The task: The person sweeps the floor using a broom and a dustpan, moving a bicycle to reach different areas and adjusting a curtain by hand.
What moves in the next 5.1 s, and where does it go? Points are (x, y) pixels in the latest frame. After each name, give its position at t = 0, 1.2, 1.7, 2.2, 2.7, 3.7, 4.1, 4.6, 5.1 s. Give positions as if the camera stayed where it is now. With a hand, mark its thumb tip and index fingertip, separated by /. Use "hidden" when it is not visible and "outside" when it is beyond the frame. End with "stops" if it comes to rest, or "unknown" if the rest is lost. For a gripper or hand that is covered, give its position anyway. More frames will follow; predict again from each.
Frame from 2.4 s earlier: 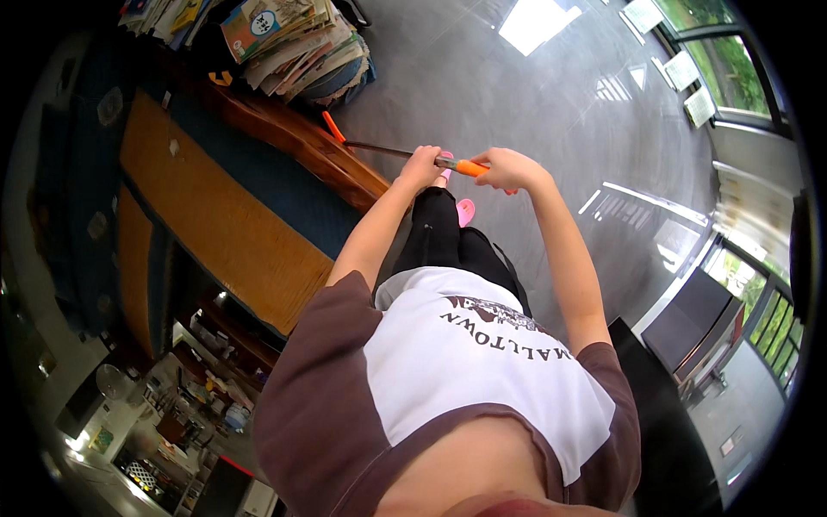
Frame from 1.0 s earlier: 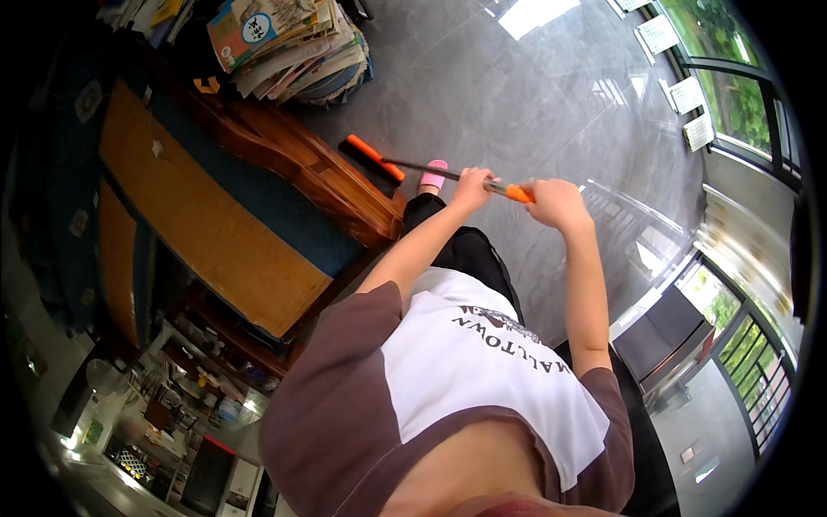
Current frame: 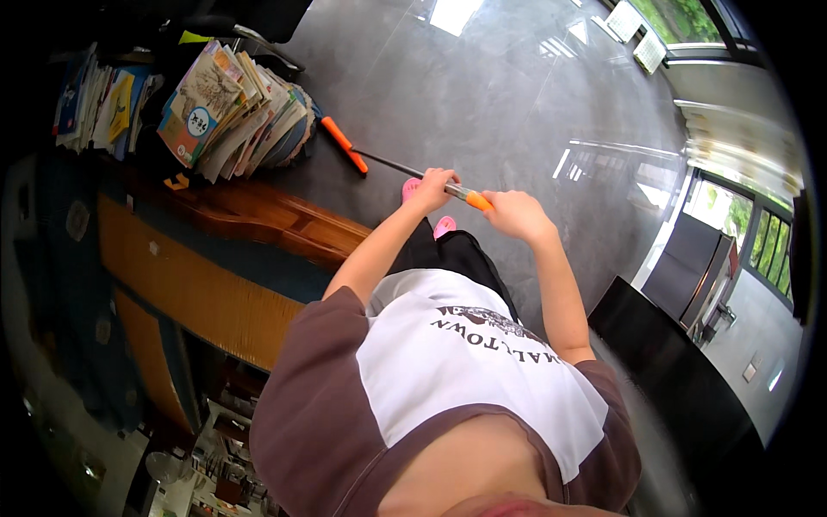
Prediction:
orange broom with metal handle: (408, 171) (527, 195) (476, 154) (379, 96) (384, 96) (422, 82) (347, 36) (325, 33) (377, 68)
left hand: (453, 195)/(457, 184) outside unknown
right hand: (491, 212)/(490, 206) (576, 247)/(574, 243) (532, 210)/(530, 202) (452, 127)/(453, 123) (472, 144)/(476, 156) (481, 165)/(483, 162) (403, 99)/(403, 96) (364, 70)/(365, 71) (439, 135)/(443, 131)

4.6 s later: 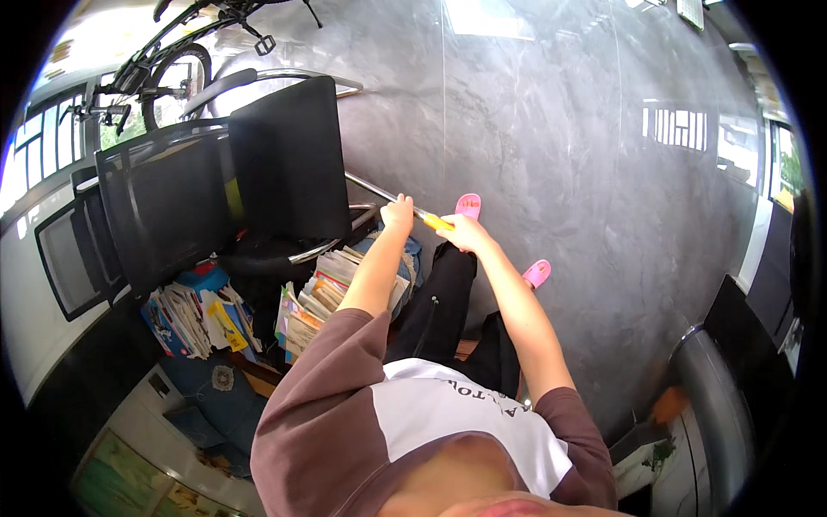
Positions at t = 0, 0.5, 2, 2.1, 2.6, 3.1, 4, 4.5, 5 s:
orange broom with metal handle: (375, 189) (451, 222) (478, 283) (472, 294) (581, 316) (564, 277) (512, 180) (599, 283) (493, 119)
left hand: (410, 218)/(407, 207) (504, 281)/(504, 278) (519, 306)/(521, 300) (514, 308)/(515, 300) (574, 362)/(576, 355) (562, 313)/(570, 299) (561, 245)/(554, 264) (606, 363)/(589, 375) (561, 189)/(550, 211)
right hand: (441, 235)/(441, 226) (537, 323)/(541, 305) (549, 356)/(553, 345) (538, 350)/(545, 343) (579, 410)/(581, 412) (567, 376)/(576, 364) (558, 280)/(558, 274) (588, 394)/(602, 379) (546, 240)/(556, 215)

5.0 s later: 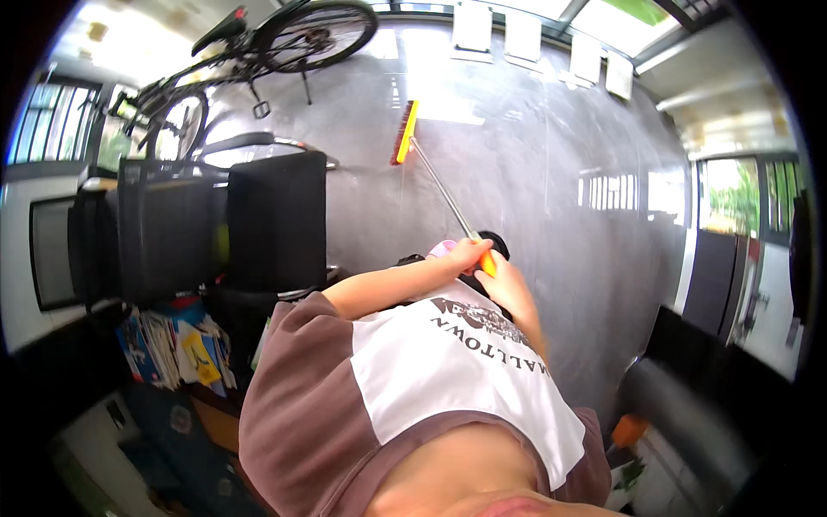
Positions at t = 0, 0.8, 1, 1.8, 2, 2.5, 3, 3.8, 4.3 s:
orange broom with metal handle: (445, 194) (352, 122) (333, 115) (245, 107) (231, 120) (216, 145) (227, 155) (311, 153) (345, 141)
left hand: (492, 242)/(484, 258) (414, 128)/(423, 139) (393, 112)/(405, 124) (302, 82)/(310, 93) (282, 102)/(288, 114) (242, 132)/(250, 140) (257, 154)/(260, 164) (356, 162)/(353, 179) (400, 160)/(412, 168)
right hand: (481, 273)/(488, 257) (422, 147)/(418, 131) (407, 131)/(401, 117) (300, 81)/(299, 81) (276, 99)/(279, 103) (298, 88)/(306, 96) (287, 89)/(291, 98) (342, 100)/(343, 111) (394, 162)/(396, 172)

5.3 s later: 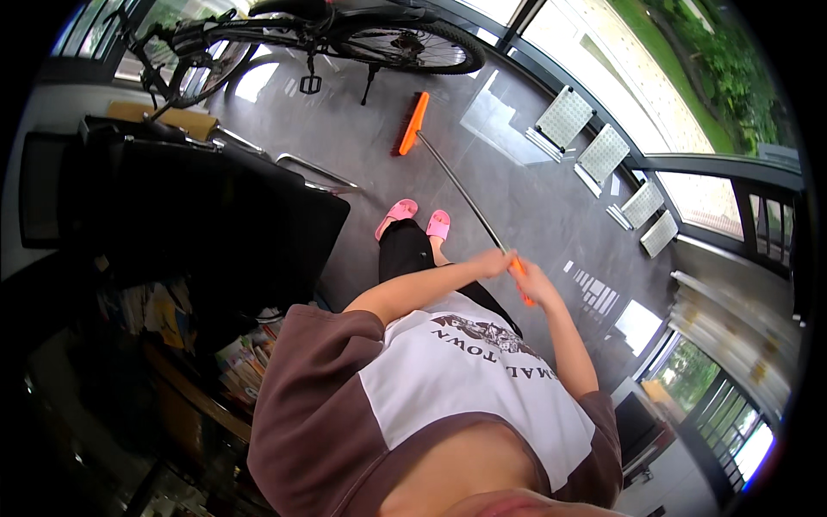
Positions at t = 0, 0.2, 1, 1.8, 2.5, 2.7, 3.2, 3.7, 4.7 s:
orange broom with metal handle: (461, 191) (434, 163) (451, 230) (468, 277) (451, 292) (459, 323) (483, 348) (500, 207) (505, 187)
left hand: (518, 253)/(505, 270) (475, 211)/(464, 200) (442, 312)/(450, 301) (452, 338)/(459, 331) (440, 340)/(446, 334) (437, 366)/(443, 362) (448, 388)/(454, 386) (484, 256)/(491, 254) (477, 246)/(484, 246)
right hand: (511, 268)/(511, 269) (476, 223)/(478, 231) (454, 333)/(459, 319) (466, 364)/(461, 360) (459, 372)/(455, 369) (450, 399)/(448, 395) (462, 426)/(455, 424) (500, 297)/(501, 297) (502, 272)/(500, 268)

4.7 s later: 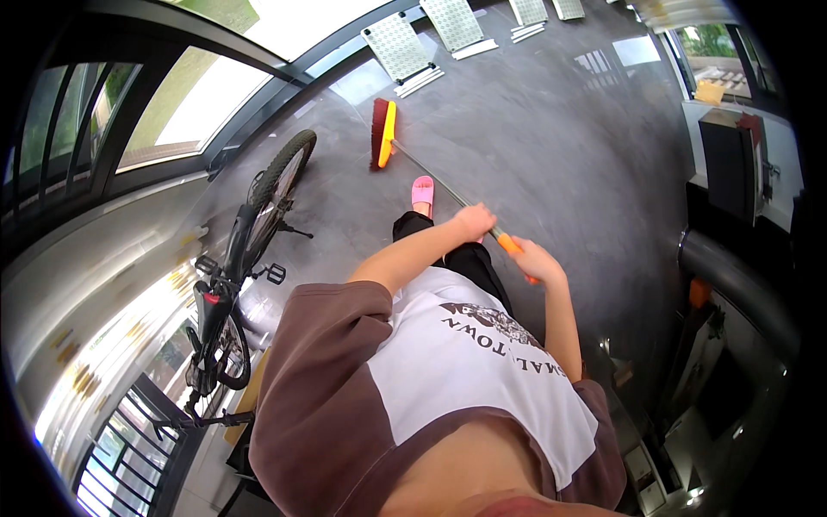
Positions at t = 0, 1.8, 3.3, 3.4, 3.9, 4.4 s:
orange broom with metal handle: (443, 185) (204, 179) (190, 250) (190, 253) (190, 265) (180, 269)
left hand: (483, 234)/(487, 226) (303, 223)/(303, 231) (255, 328)/(259, 332) (228, 323)/(229, 324) (107, 293)/(98, 270) (94, 327)/(86, 315)
right hand: (514, 254)/(512, 246) (253, 112)/(253, 107) (216, 225)/(220, 219) (216, 232)/(221, 226) (211, 255)/(217, 248) (197, 267)/(201, 259)

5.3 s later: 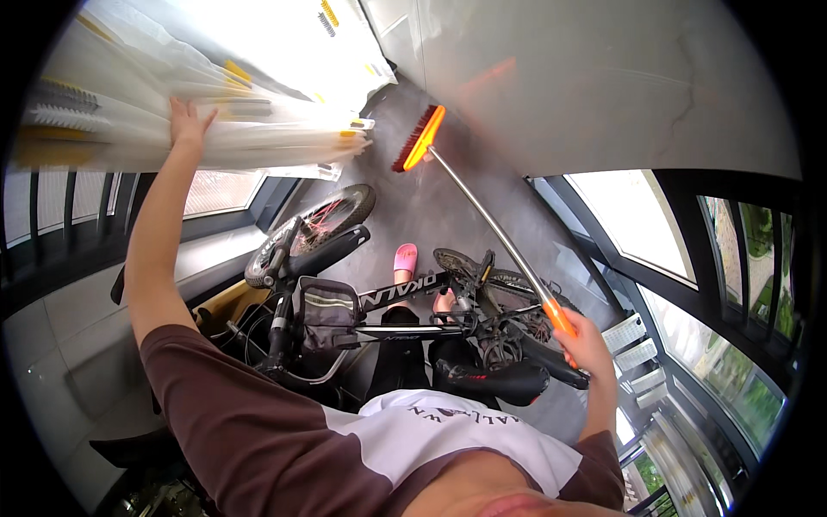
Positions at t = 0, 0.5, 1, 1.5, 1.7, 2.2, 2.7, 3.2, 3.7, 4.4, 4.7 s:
orange broom with metal handle: (491, 224) (430, 163) (428, 169) (475, 222) (472, 227) (465, 203) (521, 280) (516, 269) (536, 284) (548, 292) (546, 296)
white curtain with yellow and grey leaf pattern: (220, 103) (201, 111) (210, 105) (223, 89) (227, 87) (240, 82) (270, 53) (322, 60) stops
left hand: (195, 140)/(210, 104) (189, 132)/(189, 134) (198, 129)/(200, 131) (217, 118)/(219, 121) (221, 119)/(223, 121) (232, 114)/(231, 114) (267, 89)/(268, 89) (342, 178)/(349, 166) (326, 220)/(331, 209) (327, 266)/(332, 255) (332, 285)/(338, 272)
right hand: (559, 338)/(556, 316) (475, 240)/(473, 228) (464, 238)/(468, 224) (515, 310)/(517, 290) (514, 324)/(518, 299) (504, 277)/(504, 261) (553, 373)/(558, 355) (543, 354)/(545, 332) (560, 358)/(563, 341) (582, 351)/(576, 341) (575, 352)/(568, 337)

